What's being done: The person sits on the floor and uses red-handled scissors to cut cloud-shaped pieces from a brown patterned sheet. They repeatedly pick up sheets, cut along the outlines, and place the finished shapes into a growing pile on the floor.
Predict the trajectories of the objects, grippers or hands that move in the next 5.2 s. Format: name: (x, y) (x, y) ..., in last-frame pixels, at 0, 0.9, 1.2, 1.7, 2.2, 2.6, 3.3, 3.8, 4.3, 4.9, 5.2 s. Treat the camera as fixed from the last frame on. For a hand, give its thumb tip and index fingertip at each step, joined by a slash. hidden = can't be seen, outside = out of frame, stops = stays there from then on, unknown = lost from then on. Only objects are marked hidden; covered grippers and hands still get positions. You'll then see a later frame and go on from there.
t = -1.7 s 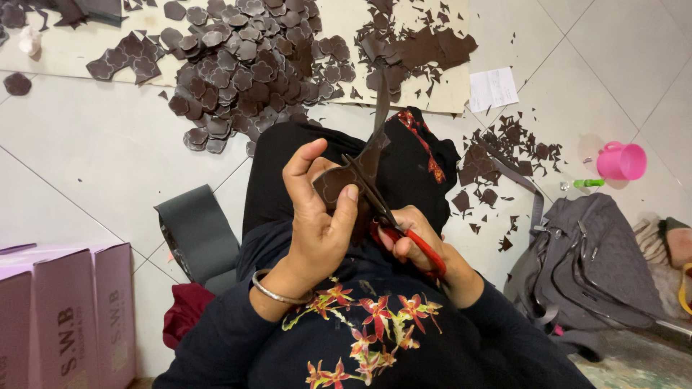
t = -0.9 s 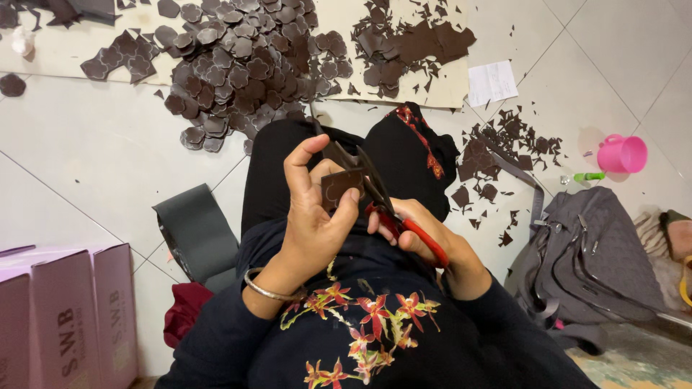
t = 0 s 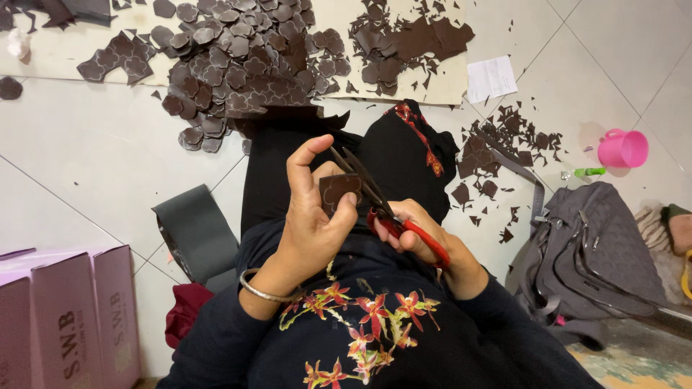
red-handled scissors: (387, 212) (404, 152) (350, 161) (324, 164) (323, 165) (323, 164) (323, 163) (323, 164) stops
small brown cloud-shaped piece: (339, 191) (353, 181) (304, 145) (292, 140) (296, 142) (296, 144) (295, 143) (291, 144) (282, 142) stops
left hand: (352, 197)/(327, 138) (350, 184)/(348, 165) (307, 148)/(299, 139) (296, 141)/(286, 132) (303, 145)/(293, 137) (303, 145)/(293, 137) (300, 146)/(291, 136) (295, 146)/(287, 136) (287, 142)/(282, 134) (288, 142)/(278, 132) (286, 140)/(277, 132)
right hand: (412, 238)/(389, 237) (376, 174)/(371, 170) (341, 173)/(331, 170) (324, 178)/(309, 178) (327, 178)/(313, 181) (330, 178)/(320, 185) (331, 179)/(324, 186) (329, 181)/(326, 187) (329, 185)/(329, 189) (330, 187)/(327, 190) (332, 189)/(335, 191)

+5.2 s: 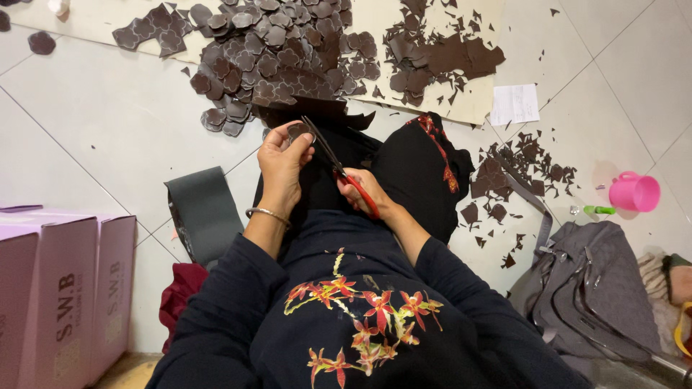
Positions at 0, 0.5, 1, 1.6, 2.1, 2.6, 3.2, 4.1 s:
small brown cloud-shaped piece: (299, 134) (298, 133) (301, 133) (311, 139) stops
left hand: (309, 135)/(301, 125) (307, 134)/(296, 120) (311, 134)/(299, 120) (319, 140)/(308, 128) (323, 140)/(310, 128) (314, 144)/(314, 125) stops
right hand: (348, 189)/(348, 192) (346, 190)/(342, 192) (349, 188)/(336, 190) (355, 184)/(342, 190) (355, 183)/(348, 191) (353, 175)/(332, 179) (351, 169)/(333, 178) (350, 183)/(326, 183)

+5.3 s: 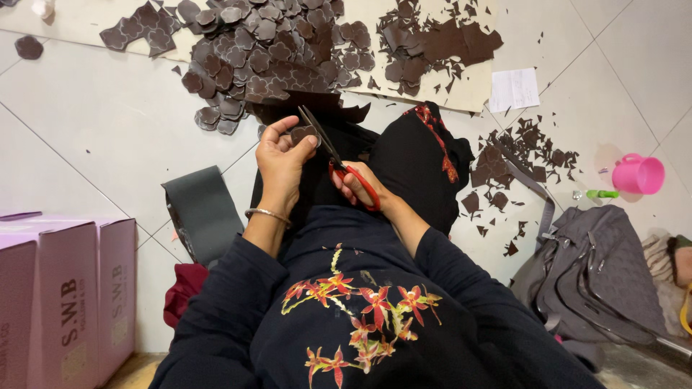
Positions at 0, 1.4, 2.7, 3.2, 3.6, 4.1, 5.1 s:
red-handled scissors: (336, 162) (361, 160) (409, 175) (420, 163) (468, 158) (504, 150) (518, 155)
large brown patterned sheet: (293, 84) (293, 84) (293, 84) (362, 129) (397, 114) (399, 111) (309, 99)
small brown cloud-shaped piece: (305, 136) (359, 152) hidden hidden hidden hidden hidden
left hand: (313, 137)/(297, 119) (353, 154)/(354, 144) (293, 83)/(262, 32) (361, 172)/(374, 160) (365, 201)/(358, 201) (316, 179)/(353, 165) (335, 167)/(347, 146)
right hand: (351, 175)/(342, 186) (341, 187)/(333, 172) (411, 196)/(382, 182) (425, 163)/(388, 161) (424, 176)/(429, 155) (448, 187)/(452, 153) (481, 169)/(472, 145)

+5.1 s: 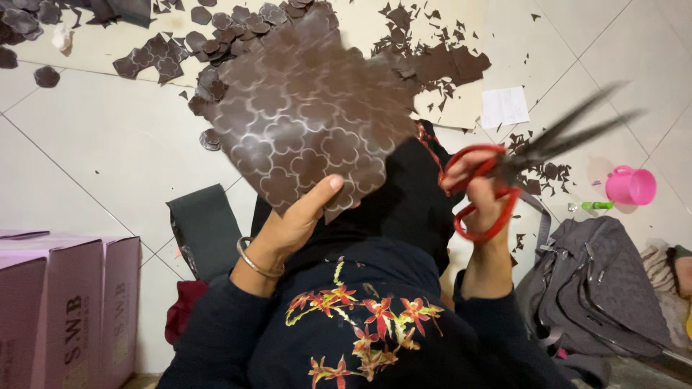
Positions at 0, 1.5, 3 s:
red-handled scissors: (508, 168) (387, 226) (395, 217)
large brown patterned sheet: (308, 119) (281, 136) (290, 136)
left hand: (334, 181)/(345, 162) (360, 193)/(365, 197) (358, 199)/(359, 188)
right hand: (473, 181)/(464, 159) (400, 256)/(371, 228) (420, 251)/(392, 230)

